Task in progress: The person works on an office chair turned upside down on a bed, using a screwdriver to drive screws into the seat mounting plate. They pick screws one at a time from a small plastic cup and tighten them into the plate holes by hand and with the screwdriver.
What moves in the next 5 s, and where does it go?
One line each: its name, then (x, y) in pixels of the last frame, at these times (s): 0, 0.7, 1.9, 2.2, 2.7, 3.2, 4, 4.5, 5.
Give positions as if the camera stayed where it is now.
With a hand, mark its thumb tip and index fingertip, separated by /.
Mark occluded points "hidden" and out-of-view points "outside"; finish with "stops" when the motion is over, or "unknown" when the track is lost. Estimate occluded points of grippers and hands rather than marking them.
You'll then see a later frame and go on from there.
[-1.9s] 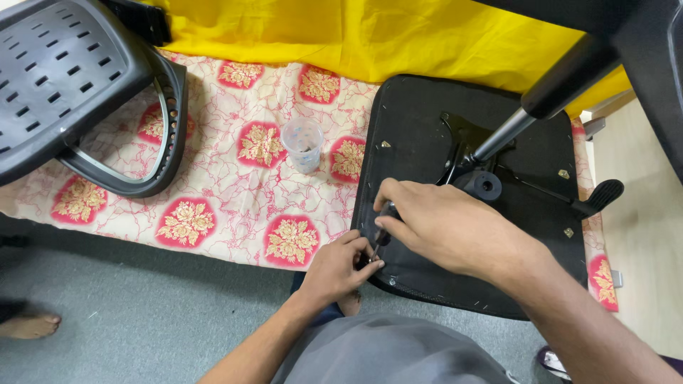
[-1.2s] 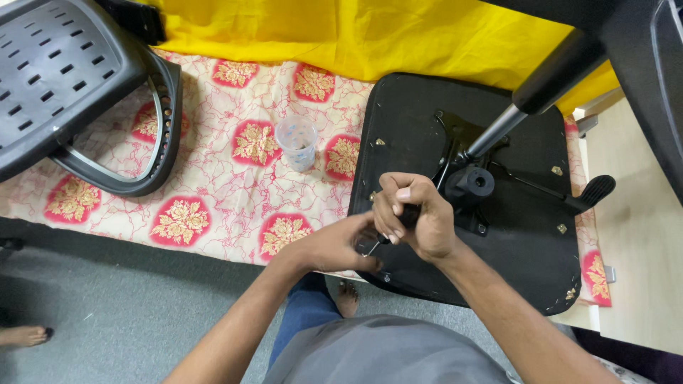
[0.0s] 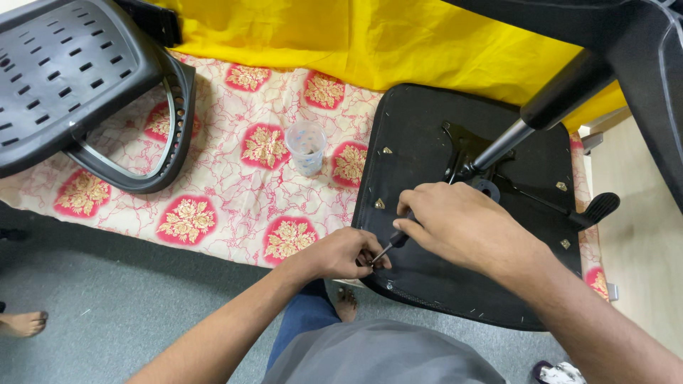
black-handled screwdriver: (398, 238) (383, 230) (389, 236) (394, 237) (403, 235) (398, 232) (398, 237) (388, 237) (396, 229)
left hand: (366, 271)/(384, 266) (378, 268)/(374, 260) (378, 273)/(385, 265) (367, 274)/(383, 267) (378, 273)/(381, 264) (380, 272)/(377, 256) (379, 277)/(368, 265) (365, 272)/(373, 261) (374, 274)/(370, 265)
right hand: (402, 229)/(410, 216) (377, 219)/(380, 198) (386, 232)/(388, 204) (417, 243)/(382, 240) (398, 192)/(403, 233) (392, 198)/(403, 203) (394, 234)/(394, 217) (385, 226)/(398, 207) (397, 227)/(407, 184)

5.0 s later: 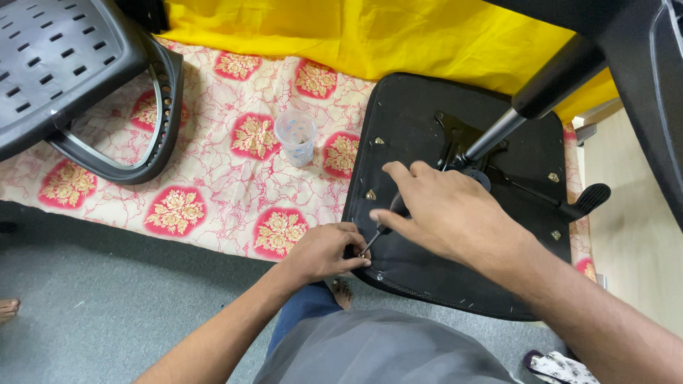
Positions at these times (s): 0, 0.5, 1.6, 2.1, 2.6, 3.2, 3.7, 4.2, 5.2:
black-handled screwdriver: (387, 220) (386, 225) (403, 223) (402, 214) (410, 210) (432, 159) (388, 173) (359, 198) (398, 220)
left hand: (367, 266)/(363, 257) (358, 261)/(360, 254) (403, 209)/(423, 220) (421, 215)/(422, 195) (361, 256)/(369, 235) (362, 261)/(363, 251) (363, 264)/(356, 251) stops
right hand: (389, 218)/(399, 175) (396, 241)/(361, 209) (365, 257)/(370, 229) (372, 253)/(375, 233) (371, 257)/(368, 253) (395, 195)/(393, 215) (383, 199)/(384, 224) (379, 235)/(368, 238) (364, 248)/(358, 248)

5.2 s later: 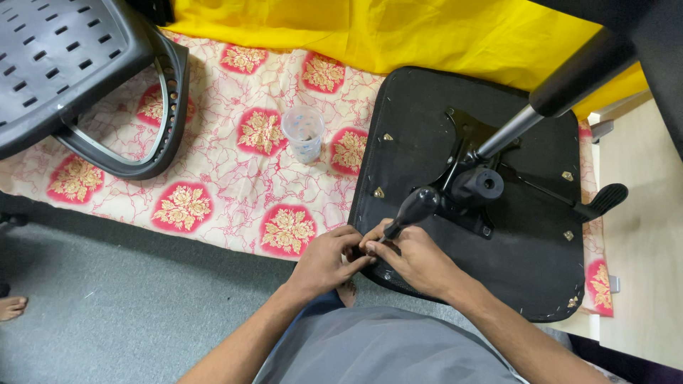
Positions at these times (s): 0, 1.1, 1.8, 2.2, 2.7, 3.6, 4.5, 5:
black-handled screwdriver: (406, 218) (396, 226) (390, 215) (389, 224) (391, 234) (390, 237) (397, 240) (391, 234)
right hand: (371, 246)/(364, 246) (375, 255)/(368, 245) (380, 226)/(386, 192) (384, 221)/(392, 206) (392, 230)/(402, 205) (406, 249)/(386, 233) (417, 256)/(379, 247) (396, 255)/(375, 220)

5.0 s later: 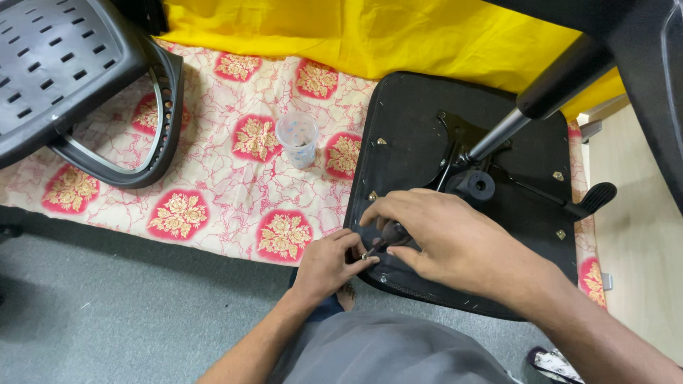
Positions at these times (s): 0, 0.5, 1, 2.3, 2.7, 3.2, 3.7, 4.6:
black-handled screwdriver: (386, 237) (385, 226) (404, 217) (393, 234) (401, 228) (401, 237) (412, 174) (398, 203)
left hand: (376, 262)/(358, 255) (369, 265)/(369, 257) (381, 262)/(364, 256) (365, 263)/(373, 253) (366, 264)/(373, 249) (371, 264)/(363, 255) (359, 265)/(366, 256) (372, 265)/(359, 256)
right hand: (393, 257)/(371, 223) (380, 234)/(366, 185) (406, 232)/(408, 195) (399, 252)/(382, 231) (414, 240)/(396, 227) (402, 259)/(384, 247) (413, 196)/(423, 194) (398, 225)/(407, 218)

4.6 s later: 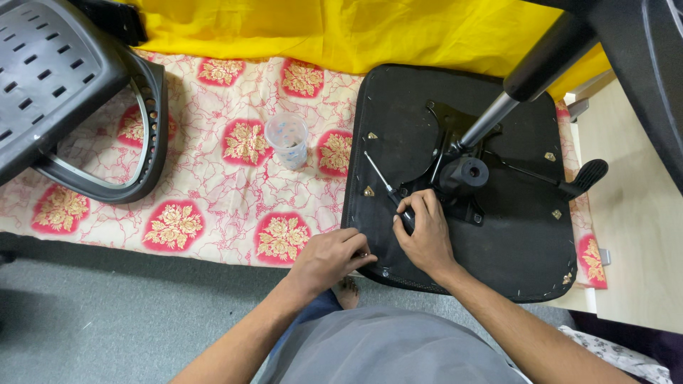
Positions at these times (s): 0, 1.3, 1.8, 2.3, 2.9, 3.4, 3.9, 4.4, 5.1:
black-handled screwdriver: (394, 196) (396, 196) (394, 196) (386, 160) (398, 169) (410, 175) (413, 183) (415, 186) (412, 179)
left hand: (374, 260)/(360, 252) (374, 251)/(374, 215) (373, 246)/(375, 213) (252, 173)/(273, 157) (372, 193)/(352, 155) (390, 199)/(373, 163) (380, 231)/(370, 189) (371, 224)/(370, 196) (377, 203)/(377, 198)
right hand: (396, 219)/(404, 210) (400, 218)/(405, 198) (399, 209)/(400, 194) (388, 175)/(380, 166) (394, 187)/(398, 190) (414, 193)/(414, 172) (419, 200)/(418, 175) (420, 199)/(419, 177) (407, 184)/(420, 166)

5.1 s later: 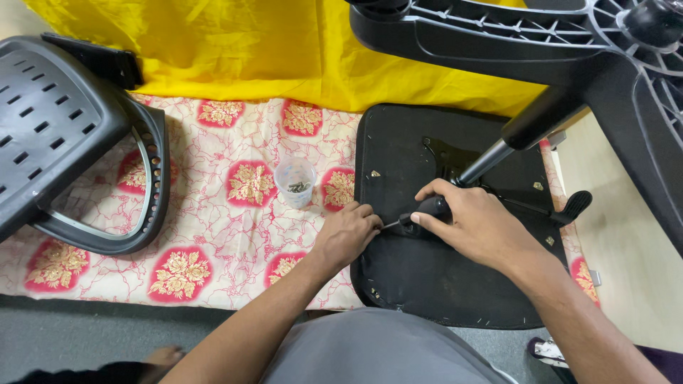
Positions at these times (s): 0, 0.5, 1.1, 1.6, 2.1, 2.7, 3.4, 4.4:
black-handled screwdriver: (416, 214) (412, 213) (407, 217) (395, 211) (398, 213) (391, 201) (396, 198) (415, 195)
left hand: (377, 233)/(377, 228) (379, 233)/(377, 229) (376, 233)/(375, 228) (378, 235)/(374, 230) (379, 237)/(373, 232) (383, 238)/(374, 231) (367, 233)/(373, 229) (423, 178)/(434, 163)
right hand: (413, 220)/(422, 201) (414, 218)/(416, 198) (407, 216)/(416, 208) (405, 214)/(394, 206) (394, 206)/(395, 188) (382, 204)/(373, 189) (391, 156)/(400, 188) (410, 185)/(391, 183)

